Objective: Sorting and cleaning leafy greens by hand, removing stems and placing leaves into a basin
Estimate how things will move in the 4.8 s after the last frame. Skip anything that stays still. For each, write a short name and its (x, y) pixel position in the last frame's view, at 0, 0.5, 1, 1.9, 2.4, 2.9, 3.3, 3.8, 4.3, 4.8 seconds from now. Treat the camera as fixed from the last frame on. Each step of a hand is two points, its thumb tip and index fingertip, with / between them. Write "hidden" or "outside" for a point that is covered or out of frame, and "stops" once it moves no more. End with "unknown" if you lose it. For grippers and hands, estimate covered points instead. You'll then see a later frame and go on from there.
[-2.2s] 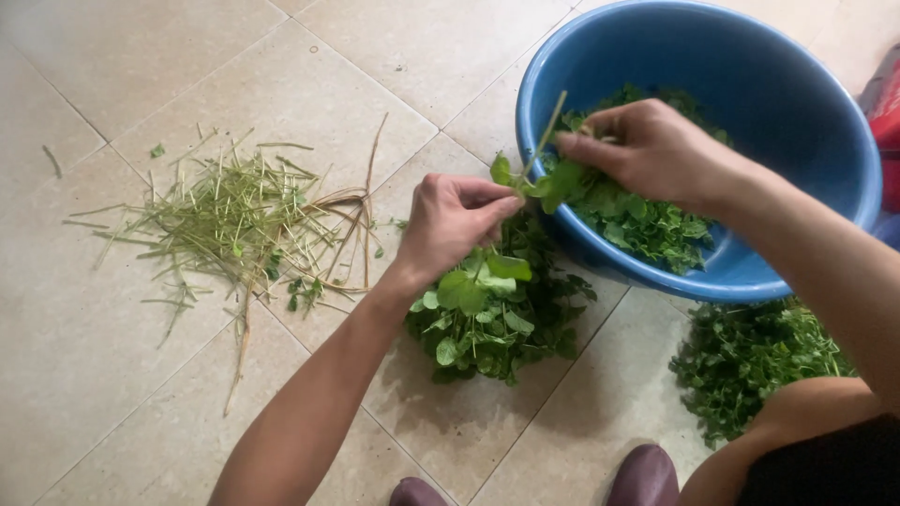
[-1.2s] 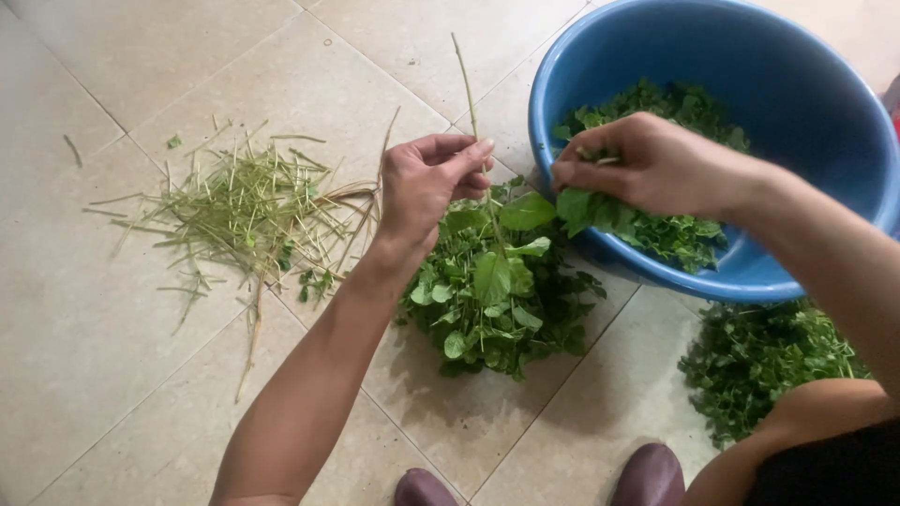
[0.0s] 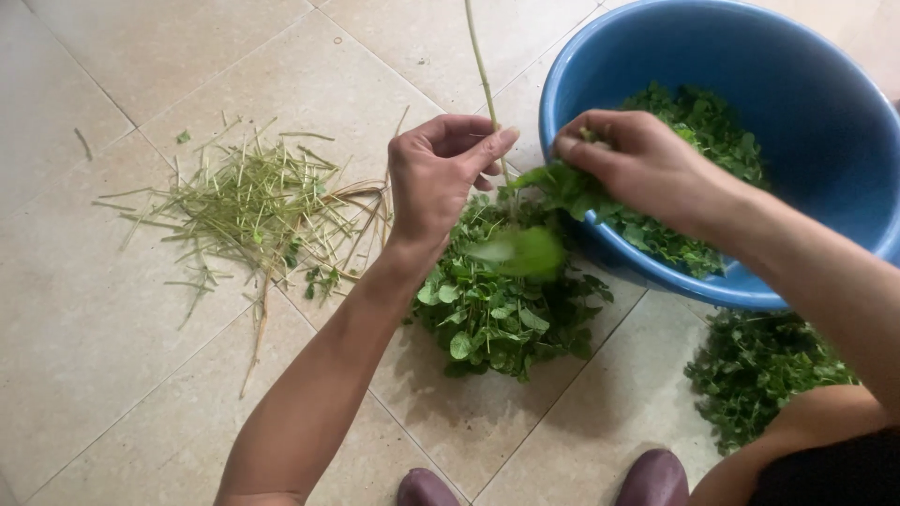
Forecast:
long leafy sprig with broad leaves: (503, 166) (517, 173) (490, 163) (497, 162) (493, 133) (483, 133) (463, 125) (462, 118) (379, 102) hidden
handful of broad plucked leaves: (577, 183) (566, 212) (663, 105) hidden hidden hidden hidden hidden hidden hidden
left hand: (513, 135)/(491, 126) (519, 129)/(501, 132) (490, 131)/(475, 122) (487, 115)/(475, 123) (508, 126)/(496, 123) (497, 124)/(489, 120) (463, 111)/(463, 108) (489, 133)/(481, 124) (440, 109)/(437, 105) (522, 240)/(524, 246)
right hand: (564, 154)/(552, 157) (532, 191)/(526, 199) (662, 81)/(657, 74) (536, 197)/(537, 201) (566, 148)/(549, 136) (547, 187)/(541, 183) (548, 171)/(550, 178) (582, 103)/(591, 128) (580, 120)/(564, 147) (604, 104)/(592, 135)

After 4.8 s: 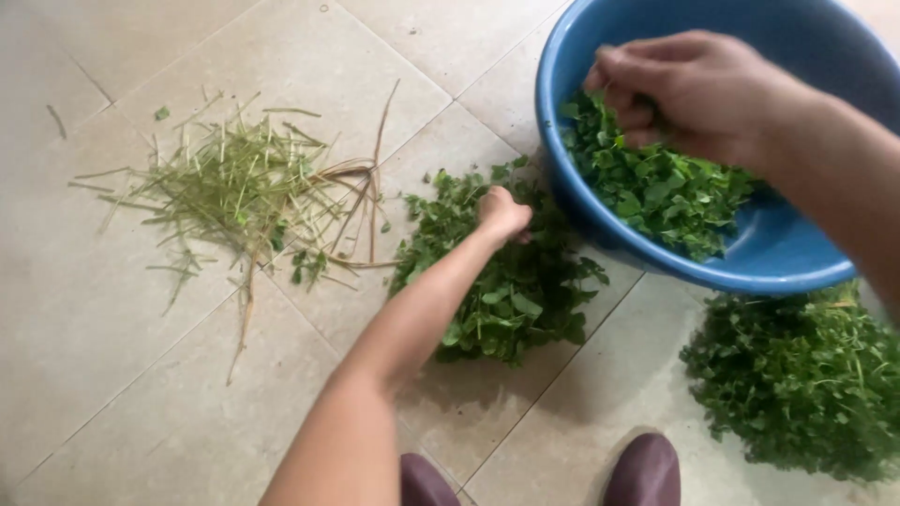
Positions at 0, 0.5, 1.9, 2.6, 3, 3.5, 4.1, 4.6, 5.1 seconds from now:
short leafy sprig: hidden (500, 162) (513, 130) (525, 124) (509, 129) (538, 154) hidden hidden hidden
small leafy sprig: hidden hidden hidden hidden hidden hidden hidden (503, 187) (521, 168)
handful of small plucked leaves: hidden hidden hidden hidden hidden hidden (623, 154) (591, 178) (566, 193)
left hand: (519, 213)/(521, 220) (507, 154)/(472, 142) (522, 120)/(503, 112) (529, 108)/(514, 94) (508, 102)/(496, 90) (487, 93)/(490, 88) (480, 205)/(480, 204) (510, 187)/(500, 172) (518, 151)/(509, 147)
right hand: (605, 59)/(592, 94) (584, 89)/(582, 117) (517, 145)/(505, 148) (519, 141)/(509, 154) (586, 74)/(581, 109) (549, 123)/(531, 136) (606, 111)/(595, 125) (562, 139)/(555, 156) (526, 162)/(516, 174)

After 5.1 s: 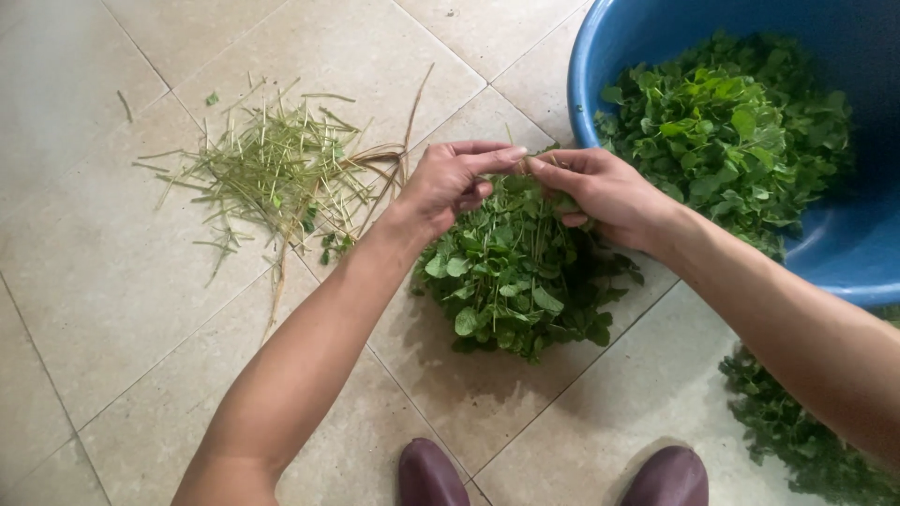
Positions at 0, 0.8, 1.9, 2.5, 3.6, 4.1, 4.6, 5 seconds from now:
leafy sprig with pale stem: hidden hidden (540, 213) (527, 194) (509, 152) (509, 140) (510, 144) (492, 139)
handful of small plucked leaves: (570, 201) (551, 164) (639, 177) (618, 116) (554, 160) (565, 136) (562, 152) (580, 137)
left hand: (520, 154)/(514, 148) (503, 150)/(497, 156) (550, 184)/(541, 171) (549, 179)/(551, 168) (494, 92)/(480, 102) (517, 108)/(502, 104) (513, 115)/(494, 110) (487, 94)/(470, 98)
right hand: (526, 166)/(517, 178) (519, 173)/(517, 185) (599, 140)/(595, 156) (573, 120)/(573, 141) (505, 166)/(498, 177) (538, 145)/(528, 144) (517, 156)/(513, 156) (561, 119)/(549, 129)

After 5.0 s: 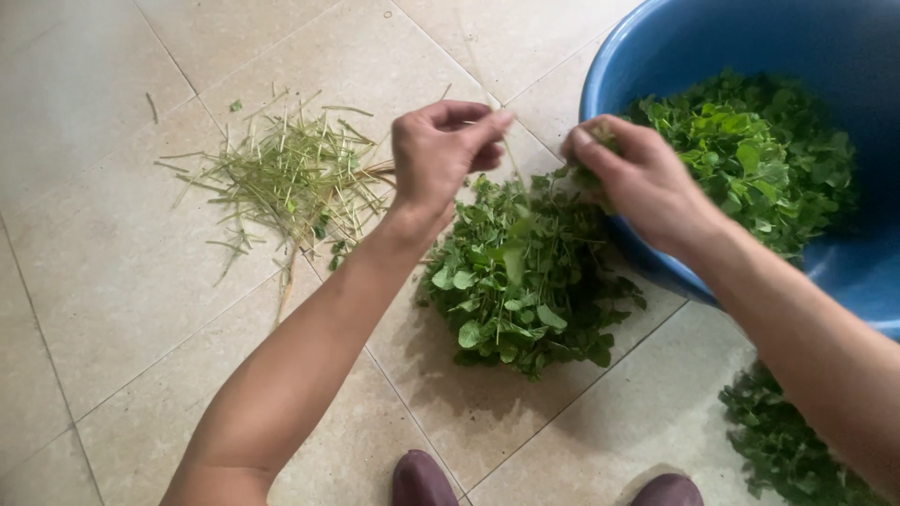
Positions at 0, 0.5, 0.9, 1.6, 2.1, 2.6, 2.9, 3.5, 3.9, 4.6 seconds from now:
leafy sprig with pale stem: (509, 155) (490, 125) (469, 86) (485, 121) hidden hidden hidden hidden hidden hidden
thin leafy sprig: hidden hidden hidden hidden hidden (556, 258) (540, 217) (557, 217) (517, 206) (512, 167)
handful of small plucked leaves: (593, 157) (574, 202) (589, 187) (581, 145) (627, 169) (635, 196) (626, 181) (597, 188) (613, 183) (572, 205)
left hand: (507, 112)/(490, 115) (461, 86)/(452, 88) (466, 74)/(458, 76) (514, 126)/(508, 127) (483, 217)/(478, 207) (556, 259)/(552, 253) (545, 220)/(540, 201) (563, 212)/(567, 203) (509, 196)/(512, 207) (493, 119)/(482, 131)
right hand: (576, 139)/(564, 148) (552, 192)/(523, 202) (575, 169)/(561, 178) (539, 148)/(537, 158) (621, 135)/(611, 147) (620, 161)/(611, 170) (600, 156)/(595, 171) (552, 178)/(554, 183) (589, 204)/(593, 209) (534, 202)/(527, 211)

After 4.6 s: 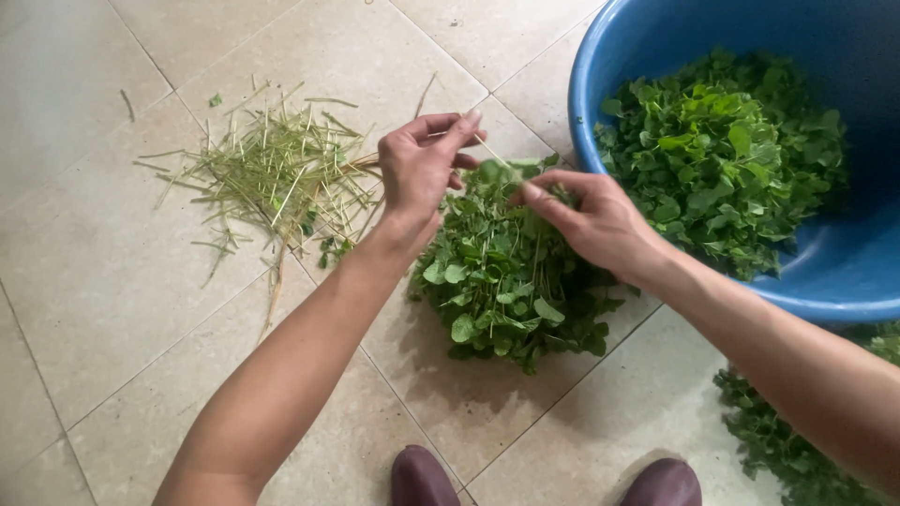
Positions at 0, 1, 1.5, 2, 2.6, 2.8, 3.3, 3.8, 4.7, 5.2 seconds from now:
thin leafy sprig: (499, 159) (513, 144) hidden hidden hidden hidden hidden hidden hidden hidden
long-stemmed leafy sprig: hidden hidden hidden (549, 225) (550, 192) (506, 193) (542, 193) (526, 167) (503, 145) (424, 86)
handful of small plucked leaves: (562, 197) (566, 160) (608, 178) (631, 159) (640, 134) (641, 151) (581, 178) (595, 157) (584, 191) (599, 192)
left hand: (478, 110)/(467, 123) (527, 133)/(509, 143) (514, 244)/(517, 244) (562, 196)/(561, 188) (563, 169)/(564, 164) (518, 130)/(513, 134) (514, 97)/(501, 110) (531, 123)/(512, 117) (485, 89)/(472, 87) (403, 59)/(395, 60)
right hand: (522, 195)/(516, 204) (536, 169)/(533, 169) (587, 143)/(581, 152) (596, 149)/(602, 156) (592, 136)/(592, 157) (608, 129)/(590, 161) (526, 176)/(515, 181) (560, 137)/(551, 162) (551, 203)/(538, 201) (599, 156)/(582, 165)

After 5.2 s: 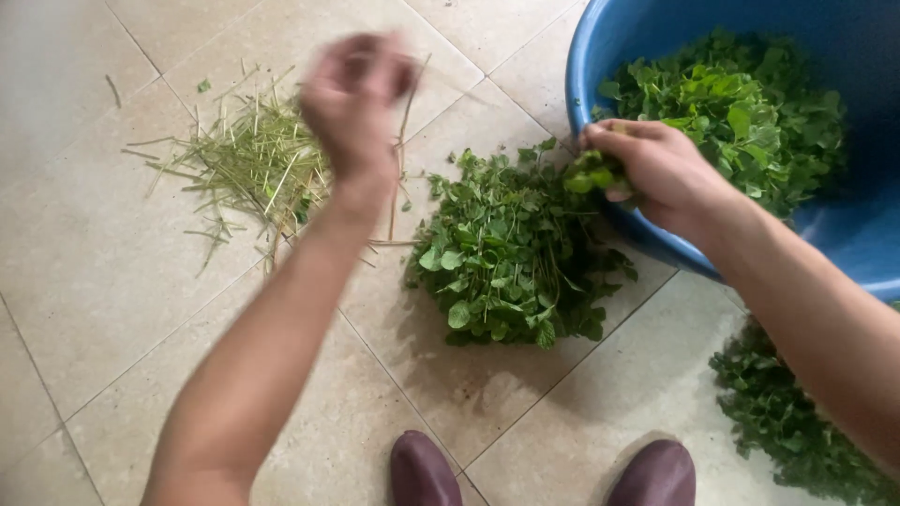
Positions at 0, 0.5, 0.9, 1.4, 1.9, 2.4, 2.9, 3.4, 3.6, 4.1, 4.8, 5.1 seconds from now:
thick-stemmed leafy sprig: hidden hidden (536, 248) (545, 185) (463, 165) (509, 155) (509, 146) (516, 132) (504, 125) (477, 117) (477, 101) (498, 93)
handful of small plucked leaves: (595, 173) (616, 172) (626, 178) (595, 172) (622, 173) (557, 173) (568, 157) (569, 155) (590, 143) (560, 174) (567, 150) (563, 162)
left hand: (392, 35)/(384, 36) (557, 248)/(548, 263) (539, 246)/(539, 238) (535, 198)/(536, 188) (478, 153)/(466, 149) (519, 120)/(501, 131) (516, 106)/(506, 115) (522, 98)/(521, 111) (504, 85)/(503, 93) (467, 79)/(465, 86) (473, 78)/(471, 73) (509, 101)/(507, 92)
right hand: (594, 135)/(577, 145) (590, 125)/(582, 147) (585, 141)/(583, 150) (543, 148)/(547, 157) (591, 156)/(584, 185) (517, 181)/(507, 181) (519, 148)/(509, 164) (527, 156)/(516, 157) (547, 142)/(535, 148) (521, 177)/(517, 173) (529, 151)/(516, 135) (551, 125)/(546, 136)

